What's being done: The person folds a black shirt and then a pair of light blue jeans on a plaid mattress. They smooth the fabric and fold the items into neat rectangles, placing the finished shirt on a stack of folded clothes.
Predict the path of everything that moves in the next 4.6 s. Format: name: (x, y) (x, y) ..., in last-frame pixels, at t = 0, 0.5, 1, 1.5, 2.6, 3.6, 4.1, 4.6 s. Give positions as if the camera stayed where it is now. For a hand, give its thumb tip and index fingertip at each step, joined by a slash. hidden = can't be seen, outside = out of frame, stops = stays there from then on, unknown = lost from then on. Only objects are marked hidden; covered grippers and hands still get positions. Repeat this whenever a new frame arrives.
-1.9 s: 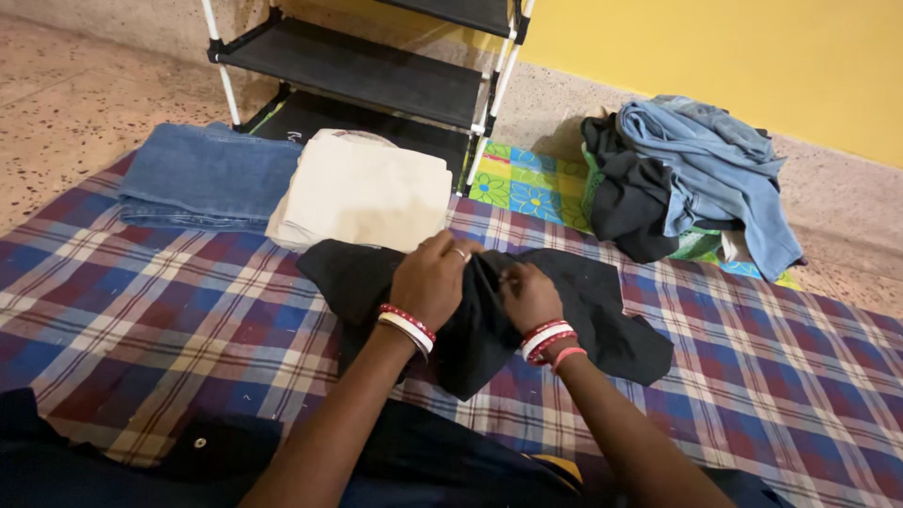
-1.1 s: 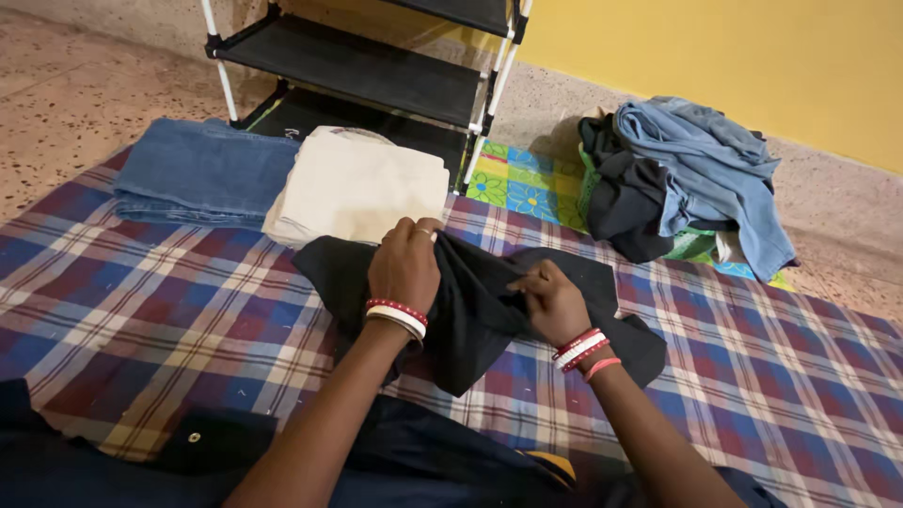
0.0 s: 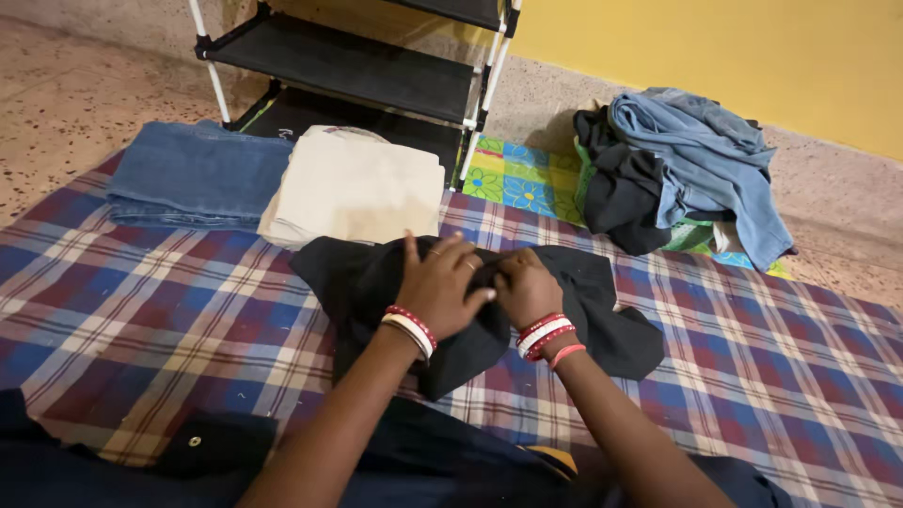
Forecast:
black trousers: (480, 317) (478, 315) (479, 310) (481, 311) (453, 301) stops
left hand: (484, 294)/(474, 263) (468, 292)/(472, 264) (467, 269)/(475, 262) (476, 263)/(484, 253) (432, 262)/(449, 247) (437, 258)/(456, 247) (432, 255)/(451, 246) (441, 246)/(448, 240)
right hand: (499, 277)/(499, 270) (489, 281)/(483, 274) (514, 299)/(521, 292) (517, 302)/(525, 302) (548, 286)/(539, 276) (558, 256)/(558, 249) (543, 265)/(552, 248) (519, 300)/(514, 281)

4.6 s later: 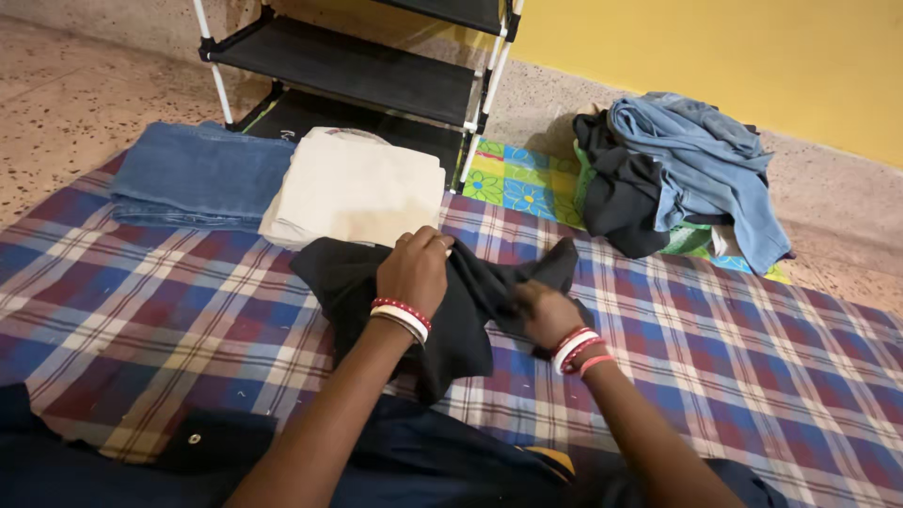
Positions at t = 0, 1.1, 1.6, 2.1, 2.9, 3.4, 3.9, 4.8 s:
black trousers: (454, 308) (448, 293) (450, 318) (448, 324) (444, 329) (435, 338) (435, 330) (422, 319)
left hand: (444, 250)/(450, 244) (416, 229)/(421, 221) (456, 286)/(443, 240) (463, 274)/(467, 272) (480, 272)/(471, 266) (477, 277)/(473, 269) (455, 257)/(452, 253) (406, 259)/(399, 234)
right hand: (521, 304)/(516, 285) (532, 252)/(538, 249) (491, 273)/(494, 271) (482, 288)/(492, 270) (551, 228)/(548, 226) (515, 281)/(513, 271) (505, 288)/(499, 283) (511, 266)/(515, 266)

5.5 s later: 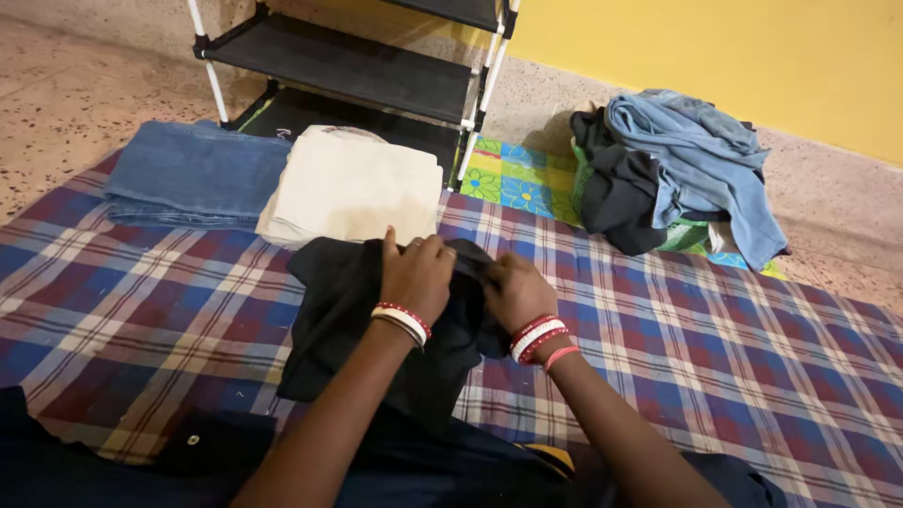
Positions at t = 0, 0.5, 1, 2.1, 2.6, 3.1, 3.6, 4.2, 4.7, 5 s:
black trousers: (430, 332) (425, 319) (386, 315) (393, 314) stops
left hand: (439, 266)/(448, 255) (410, 277)/(406, 251) (463, 281)/(475, 261) (476, 254)/(478, 248) (493, 259)/(490, 250) (489, 250)/(488, 241) (488, 258)/(486, 246) (498, 272)/(496, 261) (495, 259)/(498, 249) (505, 266)/(500, 248)
right hand: (488, 284)/(487, 279) (524, 276)/(523, 271) (498, 283)/(484, 277) (511, 275)/(513, 266) (509, 275)/(510, 264) (518, 263)/(513, 254) (511, 277)/(511, 268) (517, 271)/(526, 257) (511, 278)/(518, 259) (522, 268)/(522, 256)

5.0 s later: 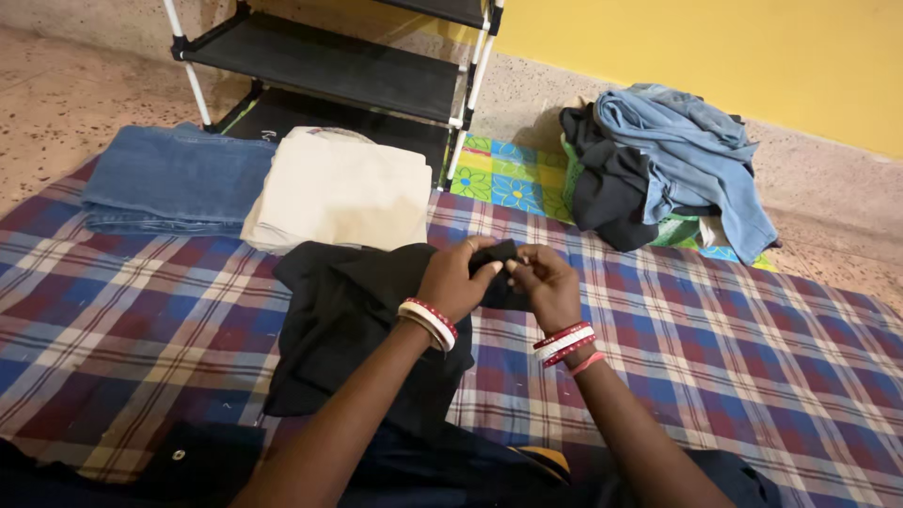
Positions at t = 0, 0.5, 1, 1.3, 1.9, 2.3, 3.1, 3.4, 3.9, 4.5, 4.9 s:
black trousers: (384, 317) (383, 318) (384, 319) (384, 319) (384, 318) (383, 318) (378, 316) (379, 317) (385, 316) (454, 323) (414, 306)
left hand: (494, 265)/(488, 247) (484, 260)/(485, 249) (487, 273)/(487, 259) (489, 265)/(484, 260) (490, 263)/(488, 262) (487, 262)/(484, 262) (470, 269)/(474, 269) (464, 274)/(470, 270) (487, 281)/(491, 254) (465, 276)/(463, 264) (495, 255)/(513, 247)
right hand: (511, 266)/(512, 254) (502, 267)/(505, 258) (508, 273)/(504, 246) (504, 276)/(501, 255) (502, 272)/(514, 265) (510, 263)/(519, 257) (550, 248)/(557, 248) (577, 240)/(586, 238) (484, 302)/(493, 247) (575, 248)/(581, 233) (569, 260)/(557, 230)

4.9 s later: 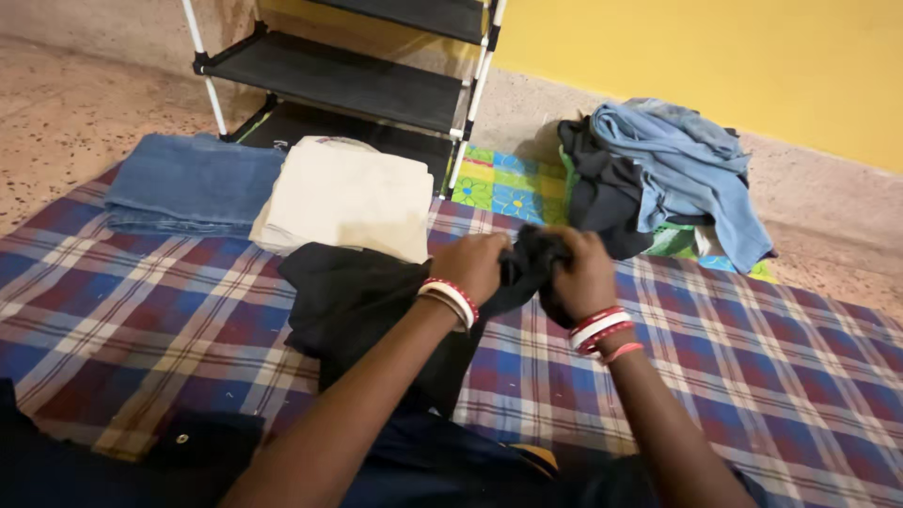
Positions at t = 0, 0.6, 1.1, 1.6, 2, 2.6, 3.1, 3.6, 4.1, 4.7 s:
black trousers: (412, 303) (433, 307) (470, 321) (441, 330) (425, 319) (477, 301) (475, 322) (426, 311) (470, 302) (486, 287)
left hand: (490, 256)/(507, 249) (534, 267)/(543, 243) (486, 284)/(473, 271) (517, 277)/(515, 269) (518, 282)/(527, 274) (470, 281)/(469, 271) (504, 272)/(504, 261) (514, 287)/(517, 276) (472, 298)/(465, 254) (453, 312)/(446, 281)
right hand: (561, 261)/(549, 233) (533, 275)/(539, 243) (591, 250)/(600, 237) (555, 271)/(548, 238) (511, 306)/(516, 252) (582, 251)/(597, 234) (534, 278)/(552, 246) (498, 296)/(514, 262) (529, 258)/(549, 228) (582, 250)/(593, 232)

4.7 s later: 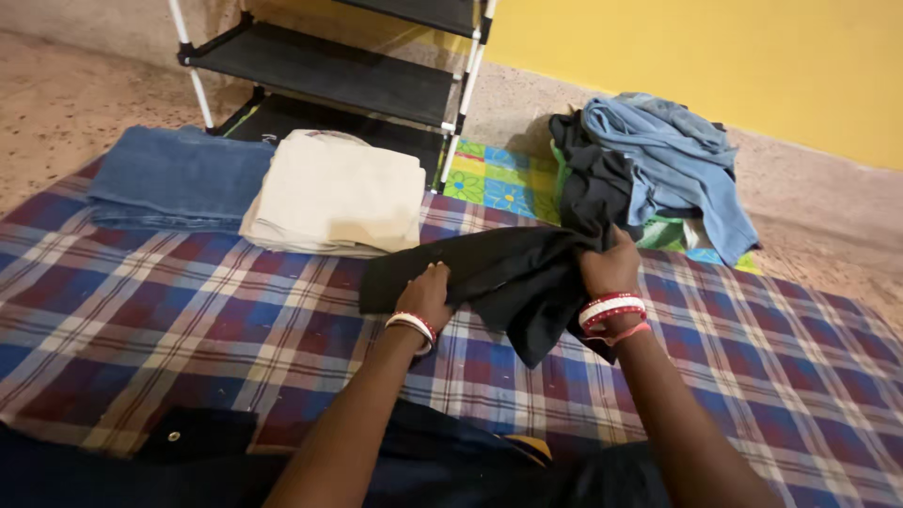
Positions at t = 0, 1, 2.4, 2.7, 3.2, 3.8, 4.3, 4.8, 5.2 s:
black trousers: (487, 279) (512, 282) (515, 275) (519, 278) (542, 294) (550, 289) stops
left hand: (453, 307)/(445, 276) (443, 331)/(445, 308) (508, 305)/(502, 280) (510, 306)/(505, 280) (531, 316)/(525, 287) (528, 321)/(521, 292) (503, 326)/(506, 298) (452, 305)/(451, 276) (424, 296)/(403, 248)
right hand: (580, 241)/(590, 223) (567, 311)/(558, 281) (543, 301)/(567, 273) (562, 305)/(564, 284) (628, 290)/(642, 273) (533, 303)/(547, 276) (517, 314)/(539, 293) (463, 318)/(479, 285) (430, 321)/(432, 276)

